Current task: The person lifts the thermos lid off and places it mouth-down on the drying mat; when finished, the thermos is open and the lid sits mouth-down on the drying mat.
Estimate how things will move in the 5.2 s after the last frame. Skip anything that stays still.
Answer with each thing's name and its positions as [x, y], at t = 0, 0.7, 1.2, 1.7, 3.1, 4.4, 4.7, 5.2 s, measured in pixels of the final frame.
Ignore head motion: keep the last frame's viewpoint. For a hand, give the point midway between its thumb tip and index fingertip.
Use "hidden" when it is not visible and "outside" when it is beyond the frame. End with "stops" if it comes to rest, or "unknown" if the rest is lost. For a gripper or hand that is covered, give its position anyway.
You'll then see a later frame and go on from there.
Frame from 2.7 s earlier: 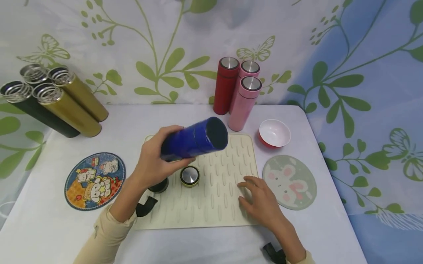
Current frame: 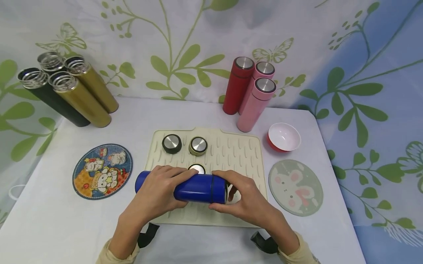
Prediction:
right hand: [213, 191] [215, 182] [217, 177] [216, 180] [214, 193] [212, 184] [213, 190] [219, 192]

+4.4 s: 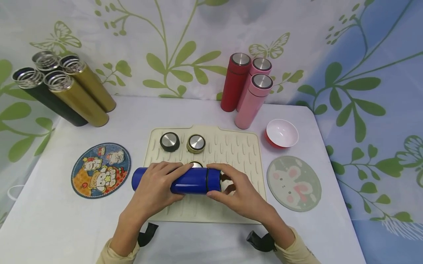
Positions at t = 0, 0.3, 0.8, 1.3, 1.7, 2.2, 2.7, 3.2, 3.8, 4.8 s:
blue thermos body: [170, 180] [170, 180] [172, 181] [172, 181] [171, 182] [170, 183] [171, 182] [169, 179] [163, 166] [149, 159]
blue thermos lid: [213, 181] [214, 180] [213, 179] [213, 178] [215, 180] [213, 182] [215, 180] [218, 173] [216, 156] [219, 145]
left hand: [192, 182] [192, 181] [195, 181] [194, 181] [193, 183] [192, 184] [192, 183] [185, 180] [167, 169] [153, 162]
right hand: [210, 181] [210, 187] [216, 190] [214, 189] [216, 173] [213, 180] [218, 184] [221, 179] [218, 156] [221, 144]

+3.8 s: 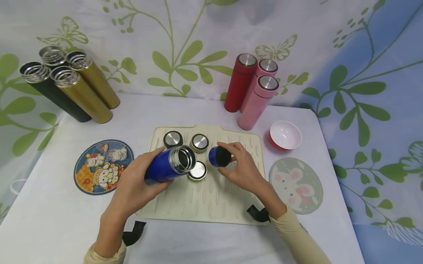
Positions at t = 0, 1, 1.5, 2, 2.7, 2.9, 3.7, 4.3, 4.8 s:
blue thermos body: [167, 165] [153, 157] [144, 150] [124, 134] [120, 104] [119, 98] [120, 92] [118, 88] [115, 86]
blue thermos lid: [219, 156] [223, 145] stops
left hand: [170, 168] [157, 161] [147, 154] [130, 133] [123, 104] [122, 96] [120, 89] [115, 84] [112, 83]
right hand: [221, 157] [224, 145] [240, 156] [251, 185] [253, 197] stops

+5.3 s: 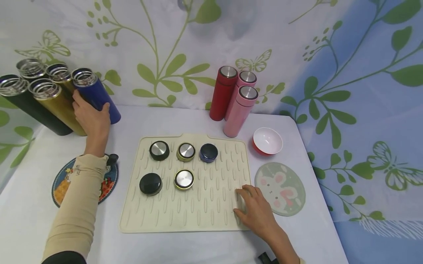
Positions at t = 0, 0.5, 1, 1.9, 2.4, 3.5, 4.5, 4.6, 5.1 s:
red thermos body: [221, 98] [221, 98] [221, 98] [222, 98] [222, 99] [208, 96] [194, 118] [193, 122] [178, 143]
red thermos lid with steel top: [227, 75] [227, 75] [227, 75] [227, 75] [227, 76] [219, 71] [210, 104] [212, 110] [214, 141]
left hand: [92, 94] [115, 114] [182, 110] [224, 92] [227, 92] [214, 89] [203, 118] [202, 123] [196, 145]

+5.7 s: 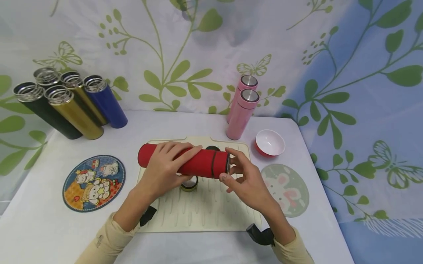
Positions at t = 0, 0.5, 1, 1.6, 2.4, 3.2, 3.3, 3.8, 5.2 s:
red thermos body: [176, 159] [174, 166] [172, 169] [171, 175] [169, 177] [173, 174] [173, 173] [173, 175] [174, 178]
red thermos lid with steel top: [221, 165] [220, 172] [218, 175] [214, 180] [210, 181] [218, 179] stops
left hand: [200, 162] [199, 170] [197, 173] [193, 177] [192, 179] [196, 178] stops
right hand: [223, 162] [215, 169] [212, 172] [207, 180] [203, 188] [211, 175] [211, 176] [209, 183] [213, 182]

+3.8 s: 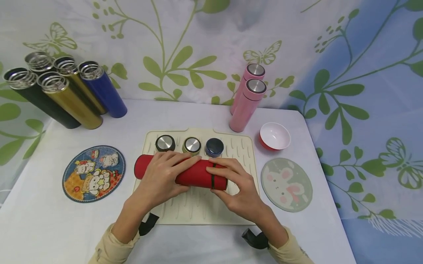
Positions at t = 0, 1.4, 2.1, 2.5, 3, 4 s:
red thermos body: [174, 171] [175, 173] [171, 175] [166, 162] [133, 145] [112, 132]
left hand: [198, 173] [198, 175] [191, 176] [171, 164] [141, 146] [116, 130]
right hand: [212, 180] [216, 180] [216, 184] [220, 176] [215, 174] [212, 173]

